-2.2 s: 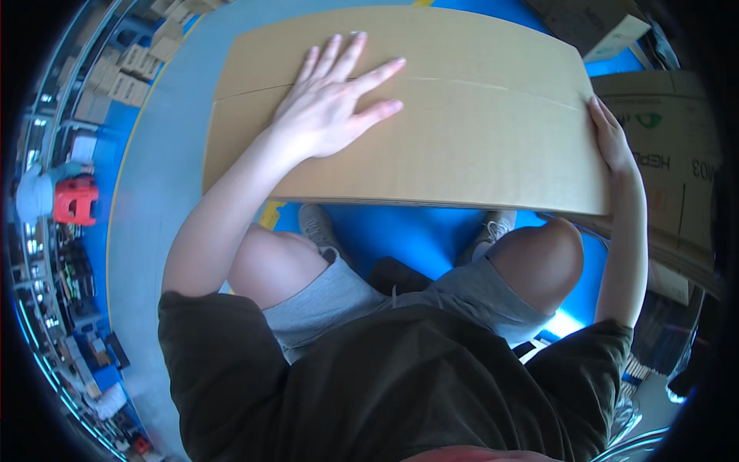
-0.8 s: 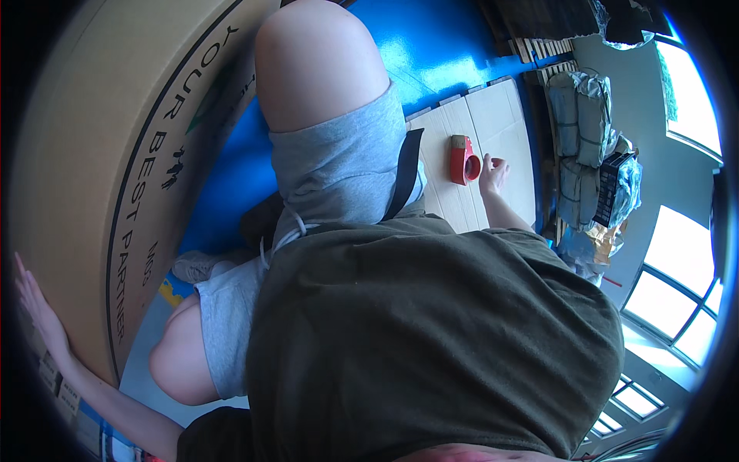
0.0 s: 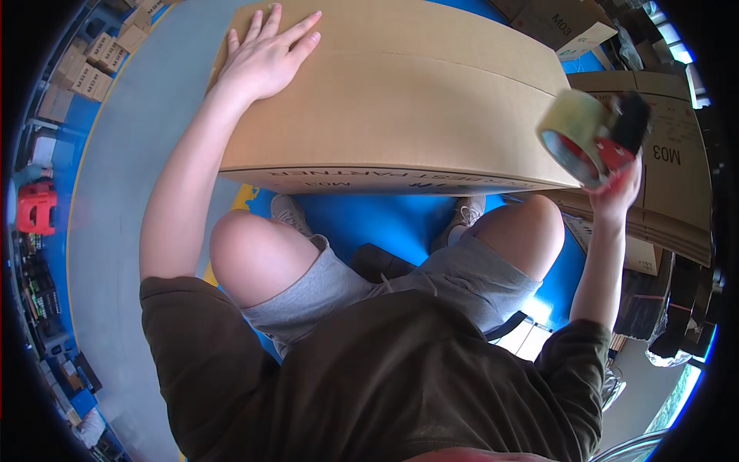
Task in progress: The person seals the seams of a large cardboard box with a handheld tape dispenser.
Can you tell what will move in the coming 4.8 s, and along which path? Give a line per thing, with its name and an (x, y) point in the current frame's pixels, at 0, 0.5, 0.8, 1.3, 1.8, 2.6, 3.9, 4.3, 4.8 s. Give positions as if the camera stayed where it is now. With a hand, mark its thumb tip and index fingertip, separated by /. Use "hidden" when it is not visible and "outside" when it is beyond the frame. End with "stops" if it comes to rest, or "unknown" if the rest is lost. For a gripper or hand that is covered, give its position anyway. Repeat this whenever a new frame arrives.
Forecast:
large cardboard box: (398, 92) (379, 101) (359, 98) (359, 98) (359, 98) (344, 97) (385, 103) (419, 111) (452, 120)
red handheld tape dispenser: (593, 139) (338, 22) (332, 21) (323, 19) (365, 15) (359, 18) (454, 34) (571, 97) (608, 138)
left hand: (316, 39)/(310, 15) (298, 35)/(295, 15) outside/(256, 2) outside/(240, 11) (169, 66)/(178, 74) (233, 84)/(251, 82) (265, 115)/(237, 39) (252, 123)/(230, 52) (244, 121)/(218, 55)
right hand: (630, 147)/(606, 122) outside/(333, 11) outside/(331, 18) outside/(330, 13) outside/(384, 17) outside/(384, 14) outside/(464, 26) (571, 83)/(573, 84) (616, 128)/(615, 133)

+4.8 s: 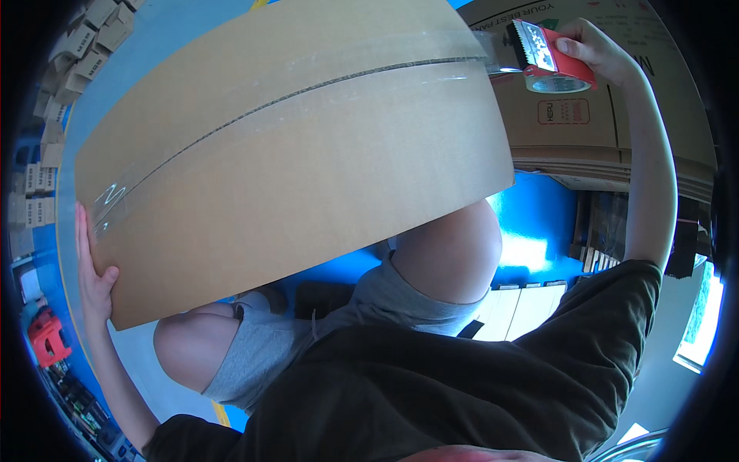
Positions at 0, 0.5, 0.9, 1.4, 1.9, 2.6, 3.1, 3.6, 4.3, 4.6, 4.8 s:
large cardboard box: (294, 144) (294, 138) (293, 133) (289, 134) (323, 110) (325, 111) (311, 118) (318, 107) (222, 123) (252, 120) (267, 109)
red handheld tape dispenser: (551, 58) (549, 54) (564, 55) (512, 69) (495, 70) (504, 87) (522, 68) (508, 261) hidden hidden hidden
right hand: (556, 41)/(560, 46) (551, 47)/(558, 48) (569, 46)/(573, 55) (510, 61)/(514, 68) (491, 59)/(496, 61) (491, 68)/(508, 65) (480, 87)/(488, 69) (513, 265)/(512, 272) (521, 300)/(527, 306) (542, 191)/(567, 170) (194, 243)/(153, 135)

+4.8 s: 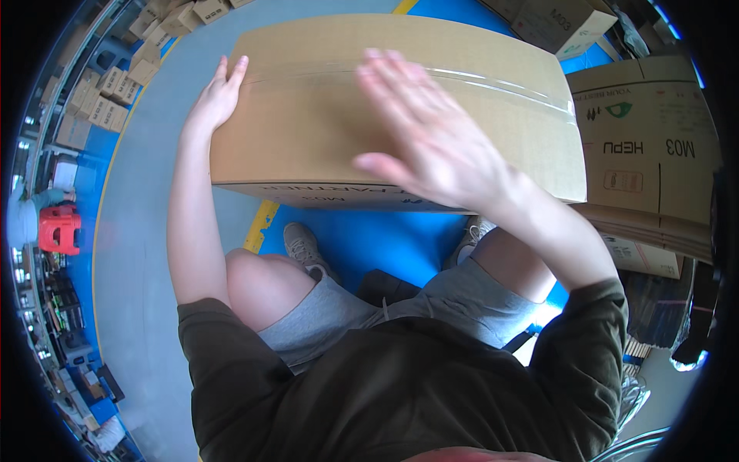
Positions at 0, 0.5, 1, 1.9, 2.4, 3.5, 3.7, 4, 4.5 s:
large cardboard box: (393, 110) (394, 114) (406, 107) (399, 84) (381, 77) (440, 62) (445, 64) (443, 64) (440, 73)
left hand: (241, 60)/(221, 59) (231, 62)/(216, 60) (249, 68)/(215, 81) (202, 113)/(228, 109) (179, 81)/(211, 76) (342, 102)/(349, 67) (360, 135)/(366, 99) (361, 131)/(381, 113) (368, 136)/(396, 124)
right hand: (364, 160)/(375, 69) (486, 31)/(507, 23) (580, 64)/(548, 61) (545, 35)/(551, 17) (554, 117)/(534, 131) (548, 103)/(543, 86) (574, 267)/(592, 263) (525, 370)/(537, 378) (526, 365)/(532, 373)

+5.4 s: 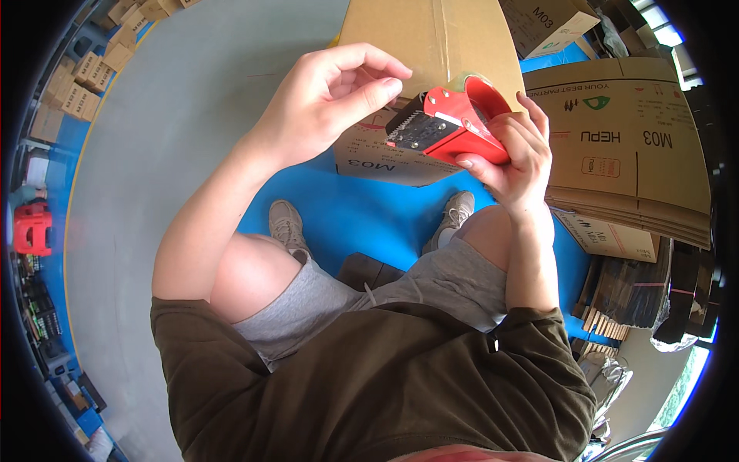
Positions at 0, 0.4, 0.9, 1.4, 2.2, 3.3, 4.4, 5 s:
large cardboard box: (427, 64) (427, 64) (427, 64) (427, 64) (427, 64) (427, 64) (455, 77) (461, 77)
red handheld tape dispenser: (454, 122) (471, 130) (586, 174) (589, 187) (575, 159) (567, 153) (581, 149) (573, 155)
left hand: (389, 90)/(402, 81) (419, 77)/(412, 75) (266, 29)/(259, 29) (258, 88)/(247, 89) (286, 67)/(280, 65) outside (532, 139)/(538, 97) (531, 131)/(534, 101)
right hand: (449, 160)/(488, 141) (453, 165)/(494, 147) (567, 193)/(586, 185) (575, 203)/(592, 199) (565, 175)/(580, 173) (537, 169)/(551, 158) (549, 150)/(564, 157) (544, 141)/(553, 158)

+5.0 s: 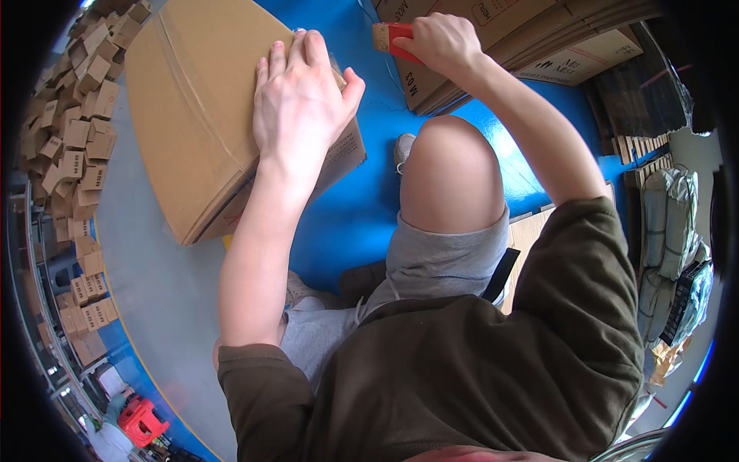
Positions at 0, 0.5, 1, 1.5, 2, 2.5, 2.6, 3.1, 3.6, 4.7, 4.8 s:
large cardboard box: (225, 115) (212, 137) (245, 123) (242, 132) (233, 137) (248, 129) (246, 133) (256, 133) (252, 136) (252, 121) (249, 117)
red handheld tape dispenser: (398, 40) (545, 256) (527, 281) (527, 281) (527, 281) (527, 281) (527, 281) (527, 281) (527, 281) hidden hidden
left hand: (340, 67)/(309, 41) (296, 43)/(276, 18) (148, 230)/(147, 211) (155, 216)/(158, 189) (156, 206)/(159, 178) (161, 198)/(155, 178) (161, 200)/(154, 180) (217, 206)/(190, 175) (143, 208)/(163, 169) (170, 202)/(187, 172) (171, 200)/(187, 173)
right hand: (396, 40)/(426, 44) (541, 256)/(545, 268) (421, 69)/(404, 50) (294, 62)/(310, 50) (302, 57)/(285, 16) (171, 181)/(159, 128) (179, 170)/(167, 117) (305, 7)/outside (298, 12)/(290, 27) (330, 13)/(313, 45) (326, 16)/(312, 44)

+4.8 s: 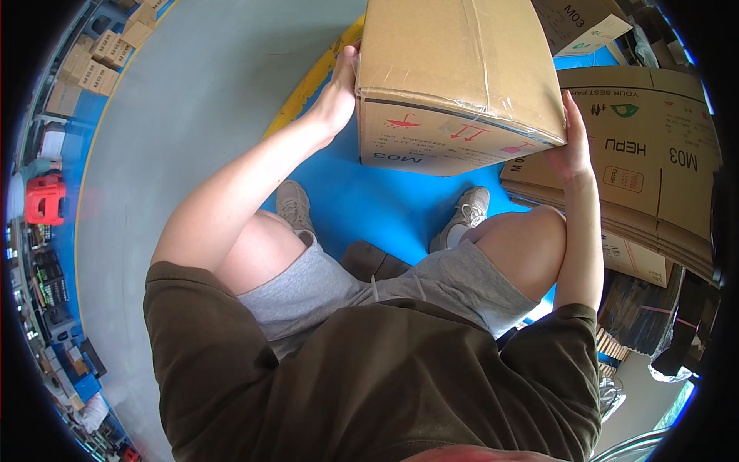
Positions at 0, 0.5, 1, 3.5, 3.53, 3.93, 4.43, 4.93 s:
large cardboard box: (456, 75) (459, 77) (460, 55) (456, 40) (452, 48) (422, 85) (420, 101) (416, 99)
left hand: (352, 47)/(366, 46) (360, 53)/(364, 58) (373, 52)/(376, 41) outside outside (335, 6)/outside (399, 124)/(409, 54) (412, 148)/(449, 89)
right hand: (570, 94)/(535, 90) (567, 93)/(534, 90) (557, 96)/(529, 96) (614, 80)/(569, 47) (614, 84)/(569, 53) (538, 120)/(540, 86) (576, 176)/(597, 166) (526, 348)/(536, 355)

